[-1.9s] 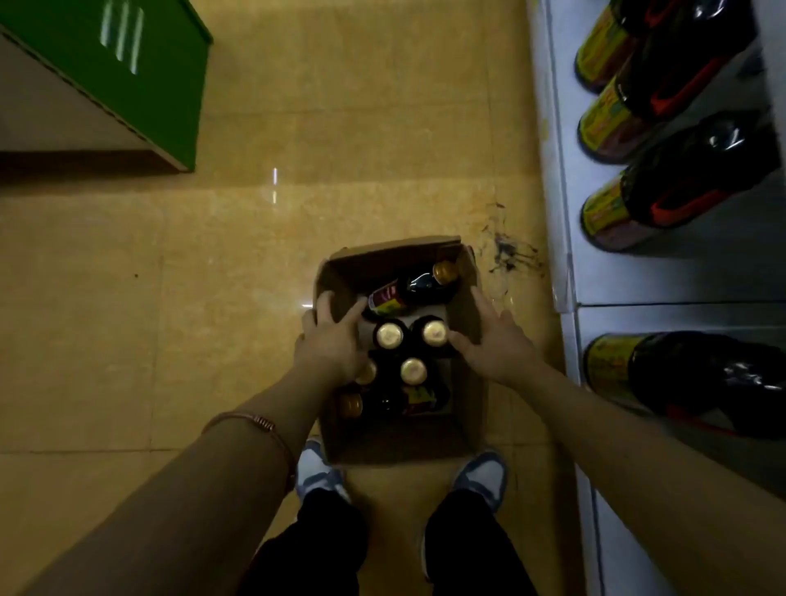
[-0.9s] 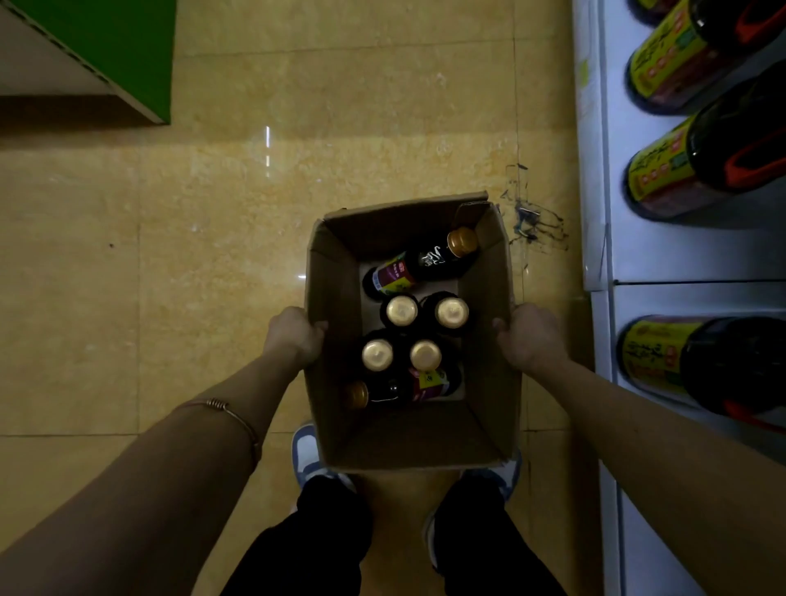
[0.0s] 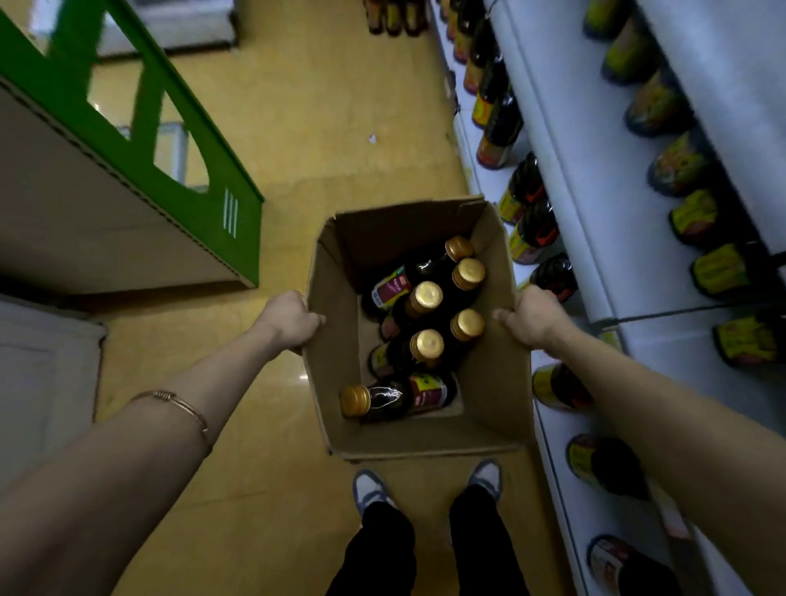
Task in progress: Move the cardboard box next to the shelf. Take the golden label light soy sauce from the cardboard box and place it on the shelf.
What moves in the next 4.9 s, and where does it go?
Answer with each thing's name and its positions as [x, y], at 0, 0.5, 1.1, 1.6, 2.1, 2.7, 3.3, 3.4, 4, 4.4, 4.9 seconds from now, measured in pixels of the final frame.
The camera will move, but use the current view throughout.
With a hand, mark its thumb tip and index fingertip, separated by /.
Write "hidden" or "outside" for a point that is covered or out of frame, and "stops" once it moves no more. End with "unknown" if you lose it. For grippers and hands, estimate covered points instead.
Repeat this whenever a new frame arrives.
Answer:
open cardboard box: [420, 329] [416, 205] outside outside outside outside [380, 6] [382, 12] [380, 16] outside outside
gold-capped soy sauce bottle: [403, 396] [398, 265] [403, 3] outside outside outside [373, 11] [375, 18] [376, 22] outside outside
gold-capped soy sauce bottle: [404, 353] [398, 227] outside outside outside outside [374, 12] [375, 19] [379, 22] [379, 0] [381, 24]
gold-capped soy sauce bottle: [409, 311] [406, 181] outside outside outside outside outside outside outside outside outside
gold-capped soy sauce bottle: [450, 338] [446, 215] outside outside outside outside [392, 14] [393, 20] [397, 23] stops
gold-capped soy sauce bottle: [454, 289] [452, 168] outside outside outside outside [395, 2] [396, 9] stops
gold-capped soy sauce bottle: [415, 275] [407, 167] outside outside outside outside [382, 6] [383, 13] [384, 18] stops
left hand: [325, 314]/[312, 327] [316, 175]/[307, 178] outside outside outside outside [347, 0]/[344, 4] [347, 7]/[345, 14] [348, 16]/[345, 21] outside/[365, 2] [362, 55]/[365, 52]
right hand: [489, 310]/[510, 322] [488, 184]/[505, 194] outside outside outside outside [408, 1]/[415, 10] [409, 8]/[416, 15] [407, 14]/[414, 20] outside [383, 31]/[387, 26]

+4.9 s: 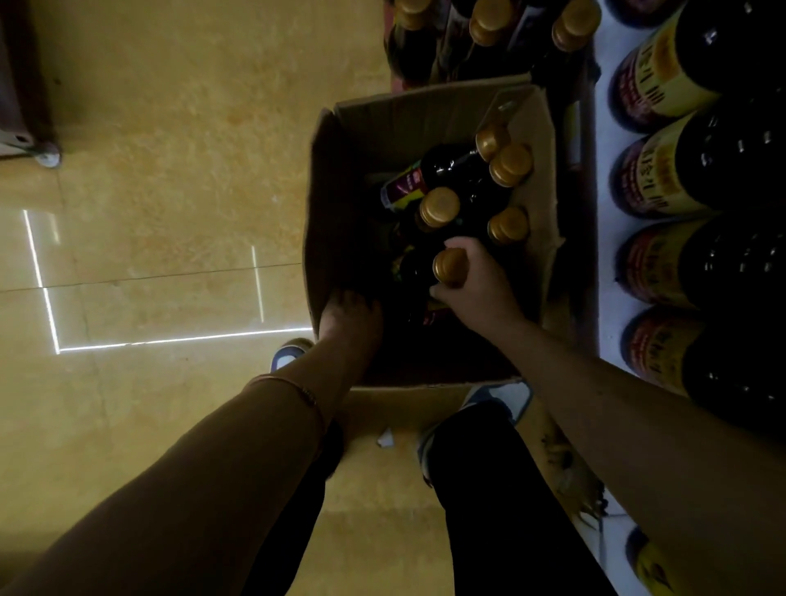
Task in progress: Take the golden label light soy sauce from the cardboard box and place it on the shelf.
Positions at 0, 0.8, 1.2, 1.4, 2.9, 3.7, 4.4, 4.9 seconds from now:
gold-capped soy sauce bottle: [405, 322] [399, 291] [393, 284] [385, 260] hidden hidden hidden hidden
gold-capped soy sauce bottle: [426, 267] [411, 246] [438, 239] [495, 205] hidden hidden hidden hidden
left hand: [364, 334]/[373, 290] [412, 280]/[412, 280] [410, 297]/[392, 263] [414, 295]/[392, 238] unknown
right hand: [430, 289]/[445, 239] [379, 245]/[399, 224] [412, 238]/[434, 198] [455, 216]/[489, 163] unknown

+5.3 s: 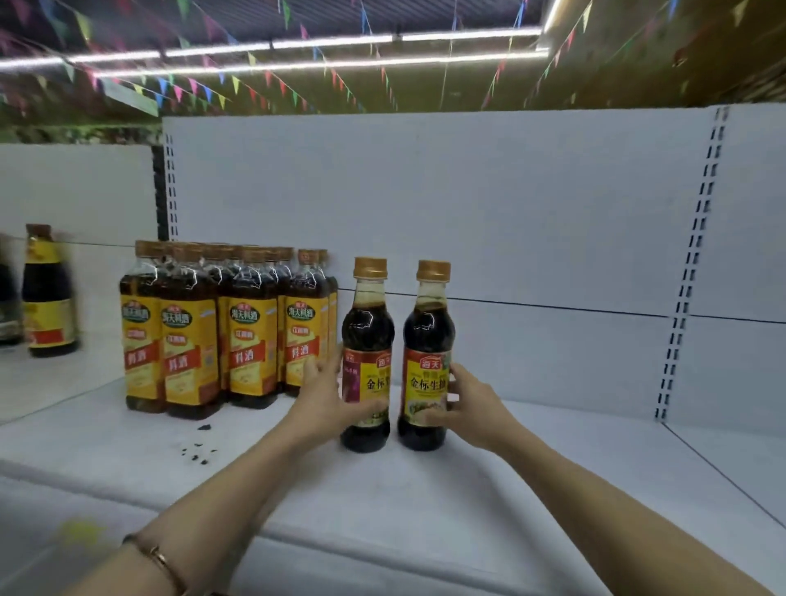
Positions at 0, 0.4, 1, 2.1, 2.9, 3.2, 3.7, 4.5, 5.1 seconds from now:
gold-capped soy sauce bottle: [367, 359] [363, 348] [356, 336] [360, 328] [352, 327] stops
gold-capped soy sauce bottle: [426, 360] [414, 353] [402, 342] [401, 335] [391, 328] stops
left hand: [395, 403]/[359, 343] [378, 396]/[363, 356] [363, 379]/[351, 347] [362, 366]/[342, 331] [368, 372]/[359, 358] [346, 404]/[355, 397] outside unknown
right hand: [413, 419]/[430, 367] [398, 404]/[418, 369] [382, 382]/[404, 355] [386, 371]/[409, 351] [397, 372]/[411, 345] [386, 388]/[392, 348] unknown

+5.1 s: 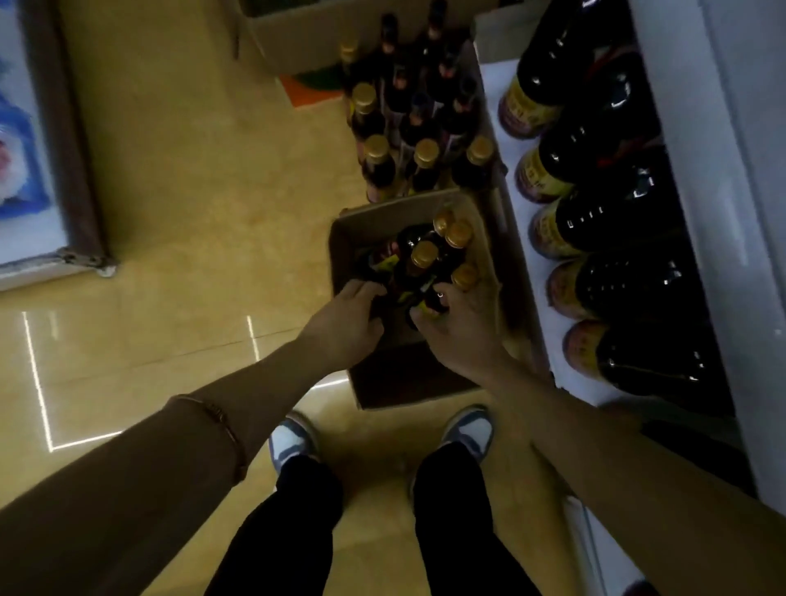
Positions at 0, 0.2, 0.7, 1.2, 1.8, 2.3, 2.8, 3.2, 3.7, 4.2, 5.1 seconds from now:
gold-capped soy sauce bottle: [411, 270] [411, 270] [415, 272] [387, 303] [347, 366] hidden hidden hidden hidden hidden hidden
gold-capped soy sauce bottle: [445, 292] [445, 292] [440, 296] [447, 321] [733, 515] hidden hidden hidden hidden hidden hidden
left hand: [377, 319]/[380, 284] [400, 296]/[394, 254] [427, 282]/[418, 252] [407, 305]/[395, 289] [464, 381]/[463, 290] unknown
right hand: [406, 310]/[424, 296] [433, 298]/[450, 288] [432, 275]/[461, 270] [431, 317]/[446, 301] [572, 373]/[592, 318] unknown

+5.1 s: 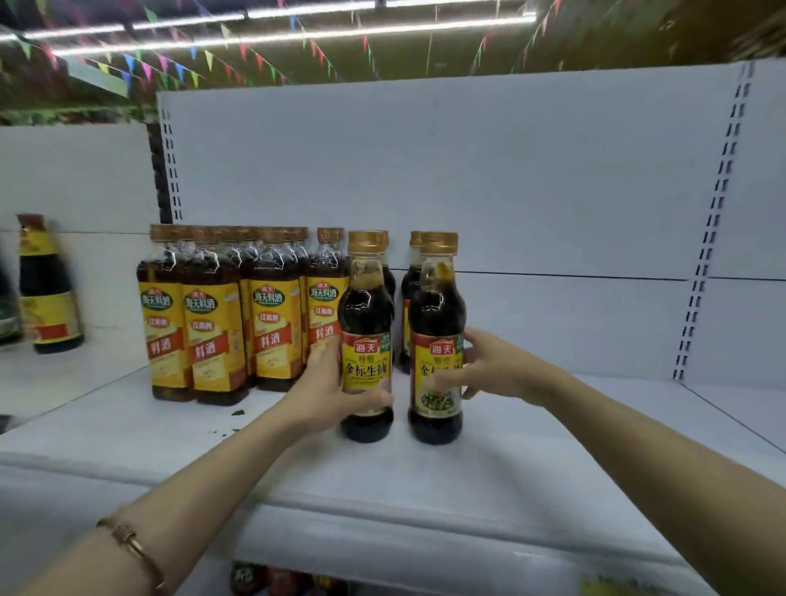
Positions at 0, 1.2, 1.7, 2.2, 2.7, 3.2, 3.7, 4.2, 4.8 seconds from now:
gold-capped soy sauce bottle: [366, 344] [375, 317] stops
gold-capped soy sauce bottle: [436, 344] [422, 320] stops
left hand: [396, 393]/[366, 336] [391, 360]/[371, 327] [388, 359]/[367, 328] [373, 367]/[361, 355] [289, 457]/[291, 469] outside outside outside outside
right hand: [425, 380]/[430, 334] [406, 341]/[430, 327] [404, 341]/[425, 330] [390, 360]/[409, 352] [275, 428]/[274, 428] outside outside outside outside

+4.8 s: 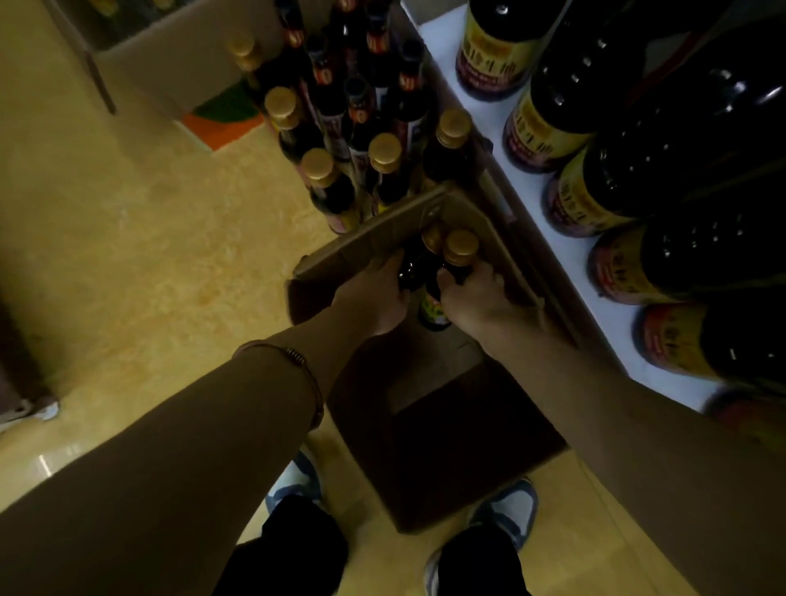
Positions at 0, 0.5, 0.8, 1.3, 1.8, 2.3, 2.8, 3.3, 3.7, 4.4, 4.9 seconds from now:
gold-capped soy sauce bottle: [445, 285] [444, 277] [456, 303] [489, 343] hidden hidden hidden hidden hidden hidden hidden
gold-capped soy sauce bottle: [411, 268] [412, 260] [420, 269] [406, 321] hidden hidden hidden hidden hidden hidden hidden
left hand: [410, 286]/[400, 242] [404, 290]/[396, 243] [421, 292]/[402, 246] [403, 349]/[409, 286] unknown
right hand: [440, 268]/[472, 257] [426, 250]/[467, 253] [425, 274]/[455, 268] [448, 322]/[463, 301] unknown

